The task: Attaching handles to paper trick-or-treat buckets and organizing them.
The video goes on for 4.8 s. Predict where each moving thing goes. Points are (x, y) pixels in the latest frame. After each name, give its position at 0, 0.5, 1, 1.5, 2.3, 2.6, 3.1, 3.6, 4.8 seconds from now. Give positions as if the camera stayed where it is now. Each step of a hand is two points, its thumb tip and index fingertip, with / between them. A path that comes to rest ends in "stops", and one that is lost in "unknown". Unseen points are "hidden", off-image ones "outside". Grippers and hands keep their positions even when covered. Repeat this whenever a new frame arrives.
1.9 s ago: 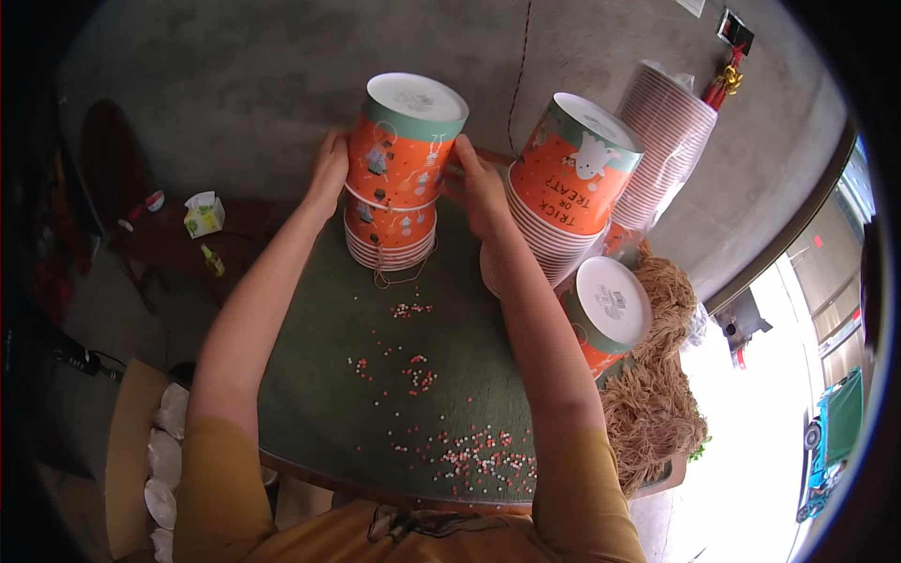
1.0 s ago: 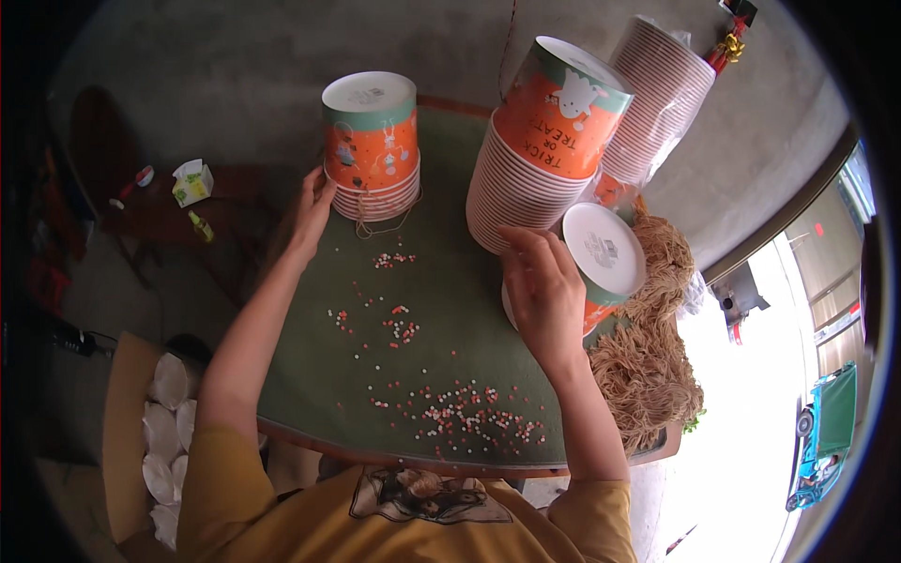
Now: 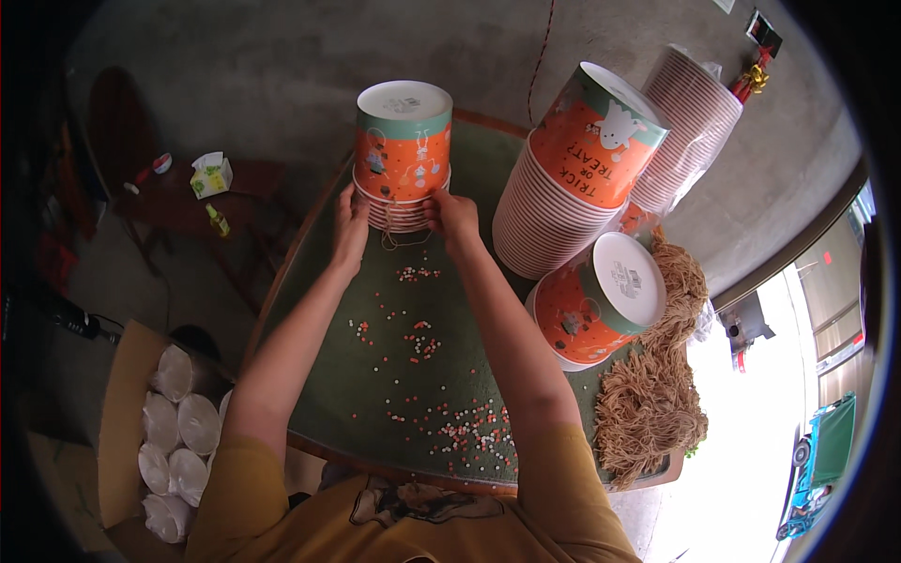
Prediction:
orange paper trick-or-treat bucket: (597, 300) (597, 300) (597, 300) (597, 300) (603, 305) (619, 309) (698, 289) (581, 343) (467, 349)
left hand: (364, 194)/(356, 181) (372, 198)/(356, 179) (375, 200)/(359, 184) (373, 199)/(358, 182) (494, 316)/(495, 280) (548, 341)/(539, 294) (576, 331)/(569, 281) (497, 393)/(504, 358) (453, 445)/(462, 433)
right hand: (433, 189)/(427, 198) (446, 178)/(462, 184) (379, 132)/(398, 104) (378, 119)/(403, 97) (597, 296)/(619, 284) (639, 279)/(652, 265) (728, 281)/(738, 278) (658, 386)/(659, 381) (493, 440)/(491, 435)

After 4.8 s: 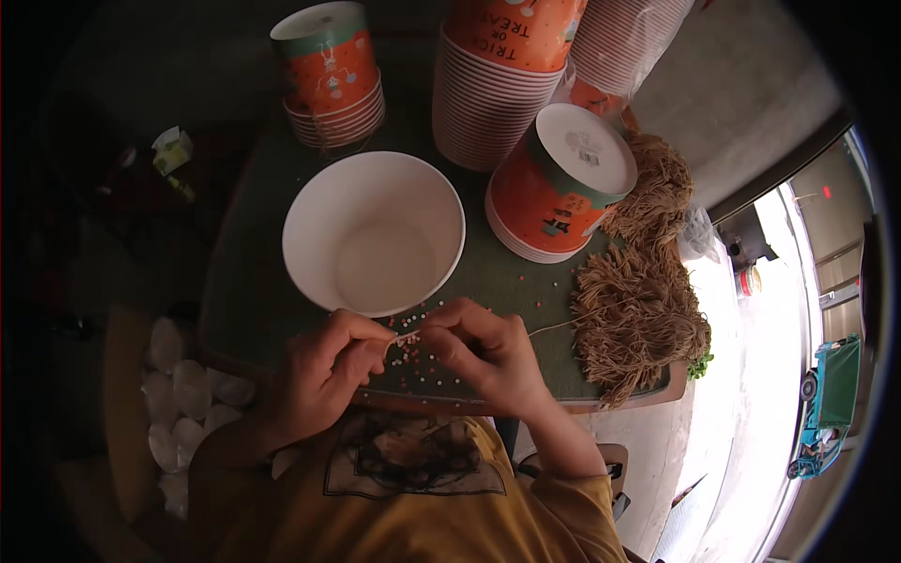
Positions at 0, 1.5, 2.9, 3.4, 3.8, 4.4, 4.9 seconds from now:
orange paper trick-or-treat bucket: (374, 234) (345, 212) (366, 223) (366, 219) stops
piece of brown twine: (472, 335) (475, 324) (493, 301) (450, 255) (465, 261) (462, 262) (453, 257)
left hand: (375, 348)/(383, 332) (355, 279)/(378, 220) (433, 267)/(442, 240) (436, 254)/(443, 256) (442, 257)/(440, 273) (428, 246)/(439, 245) (423, 258)/(437, 234)
right hand: (428, 342)/(428, 337) (400, 280)/(403, 284) (438, 253)/(424, 255) (465, 242)/(449, 240) (472, 229)/(467, 227) (433, 284)/(437, 268) (439, 268)/(455, 251)

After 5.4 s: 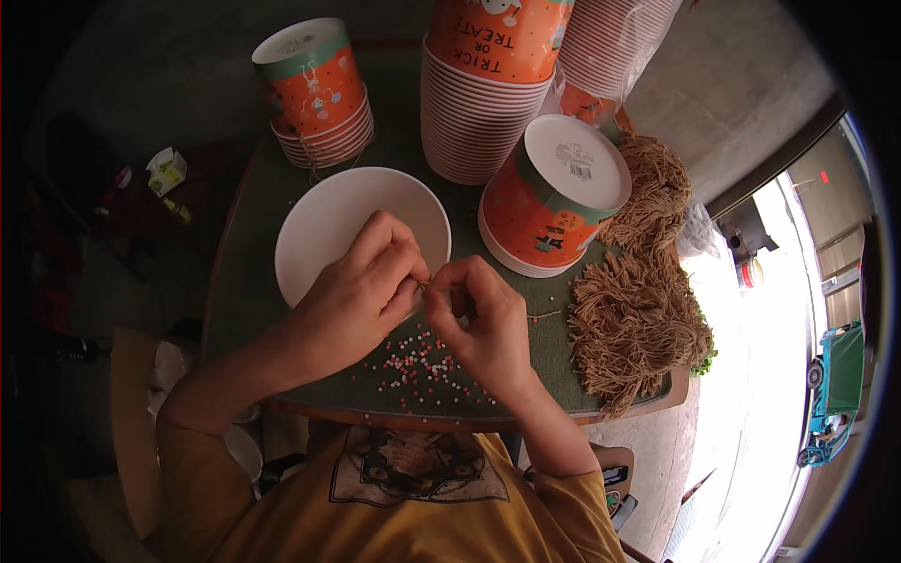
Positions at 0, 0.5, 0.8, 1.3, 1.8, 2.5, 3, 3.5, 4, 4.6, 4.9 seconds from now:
orange paper trick-or-treat bucket: (362, 243) (362, 241) (363, 244) (362, 244) (363, 245) (363, 245) (366, 244) (363, 248) (376, 227) (366, 225) (373, 246)
piece of brown twine: (450, 293) (478, 309) (480, 310) (481, 311) (484, 311) (486, 313) (485, 325) (453, 383) (440, 388) (441, 338) (470, 280)
left hand: (408, 287)/(416, 274) (408, 287)/(411, 278) (406, 288)/(406, 279) (413, 292)/(411, 279) (421, 294)/(422, 259) (412, 288)/(420, 280) (403, 302)/(416, 291) (384, 354)/(394, 344) (356, 301)/(368, 302) (429, 338)/(425, 289) (332, 271)/(319, 280)
right hand: (429, 296)/(444, 287) (424, 300)/(438, 293) (423, 299)/(438, 295) (422, 300)/(439, 295) (434, 299)/(446, 288) (439, 301)/(443, 301) (419, 330)/(423, 332) (404, 390)/(392, 395) (375, 404)/(371, 398) (484, 383)/(480, 362) (612, 291)/(593, 287)

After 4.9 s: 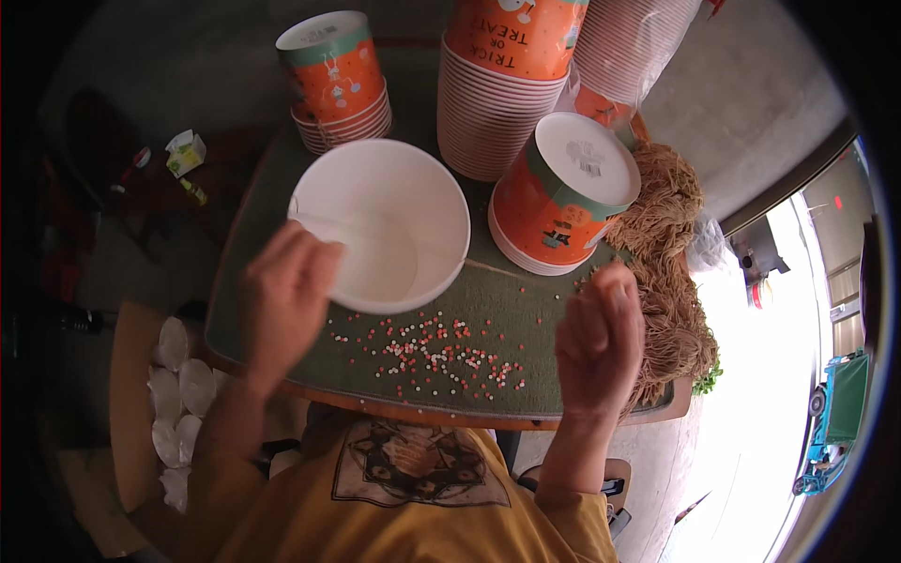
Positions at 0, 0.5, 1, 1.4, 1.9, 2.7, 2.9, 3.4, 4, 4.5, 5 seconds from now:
orange paper trick-or-treat bucket: (379, 227) (344, 259) (344, 259) (344, 259) (337, 244) (332, 236) (332, 236) (333, 237) (347, 238) stops
piece of brown twine: (472, 263) (409, 263) (415, 250) (418, 250) (405, 211) (397, 200) (399, 199) (406, 203) (410, 236) (400, 239) (387, 250)
left hand: (337, 249)/(324, 257) (415, 395)/(385, 342) (421, 376)/(417, 379) (380, 359)/(375, 339) (350, 302)/(357, 283) (352, 303)/(356, 276) (355, 304)/(363, 269) (359, 285)/(374, 254) (384, 261)/(391, 253) (402, 271)/(415, 239) (432, 275)/(437, 272)
right hand: (615, 283)/(596, 278) (491, 247)/(472, 233) (466, 336)/(469, 296) (426, 369)/(427, 360) (400, 346)/(405, 334) (402, 308)/(410, 302) (393, 308)/(406, 299) (390, 303)/(401, 294) (416, 280)/(423, 270) (413, 271)/(413, 266) (440, 265)/(422, 253)

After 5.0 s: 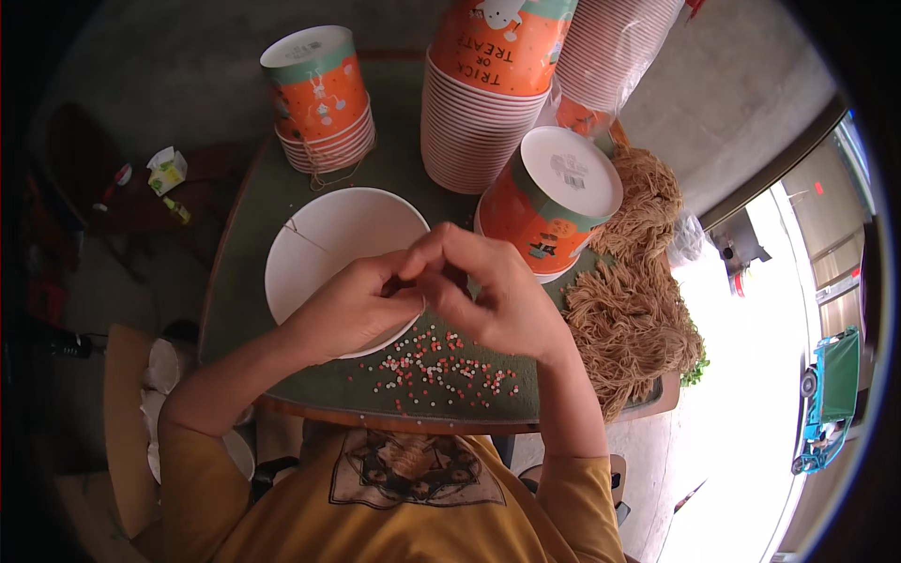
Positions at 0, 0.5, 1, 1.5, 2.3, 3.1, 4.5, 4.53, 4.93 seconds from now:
piece of brown twine: (387, 270) (396, 256) (396, 253) (403, 269) (409, 273) stops
left hand: (430, 292)/(434, 289) (430, 302)/(428, 297) (432, 296)/(429, 301) (425, 285)/(430, 295) (423, 315)/(436, 281) (404, 308)/(408, 299) stops
right hand: (440, 284)/(422, 273) (438, 264)/(425, 253) (446, 308)/(456, 298) (433, 318)/(439, 309) (434, 313)/(446, 299) (426, 324)/(434, 318) (419, 324)/(426, 314) stops

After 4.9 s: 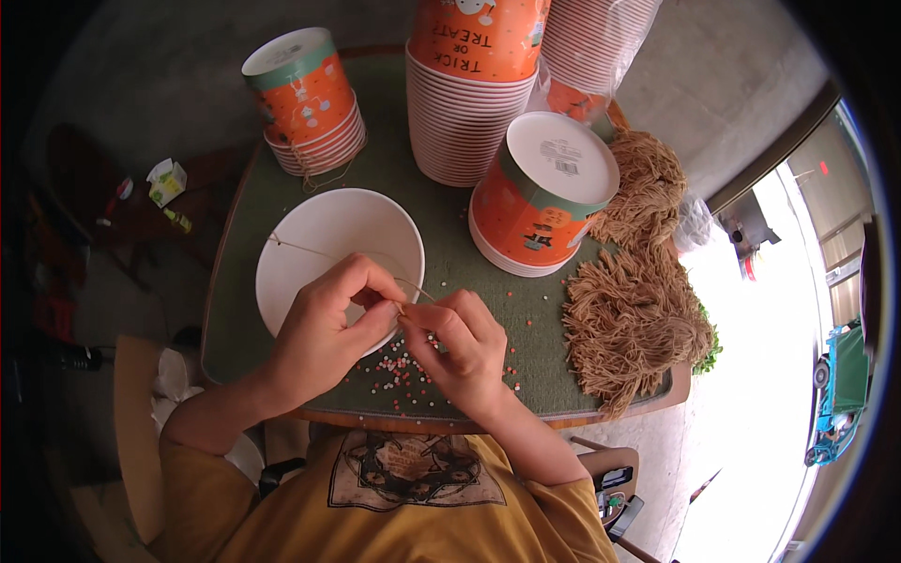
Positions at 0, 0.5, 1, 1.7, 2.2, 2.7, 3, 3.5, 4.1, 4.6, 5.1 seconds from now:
orange paper trick-or-treat bucket: (339, 267) (342, 268) (342, 267) (341, 267) (342, 267) (350, 269) (348, 270) (348, 266) (346, 249) stops
piece of brown twine: (397, 279) (402, 286) (403, 283) (402, 282) (404, 287) (405, 286) (405, 293) (397, 321) (401, 302) (377, 307) (372, 307)
left hand: (388, 305)/(390, 299) (401, 309)/(399, 274) (406, 309)/(407, 271) (390, 302)/(392, 296) (400, 308)/(400, 307) (393, 311)/(393, 306) (391, 312)/(391, 308) (381, 325)/(394, 308) (368, 370)/(360, 360) (333, 334)/(346, 339) (338, 334)/(356, 336)
right hand: (407, 325)/(415, 314) (415, 308)/(428, 305) (434, 315)/(428, 301) (425, 331)/(432, 320) (420, 326)/(430, 307) (430, 341)/(438, 330) (431, 348)/(438, 338) (424, 359)/(429, 348) (395, 375)/(389, 364) (383, 380)/(379, 371) (374, 387)/(366, 379)

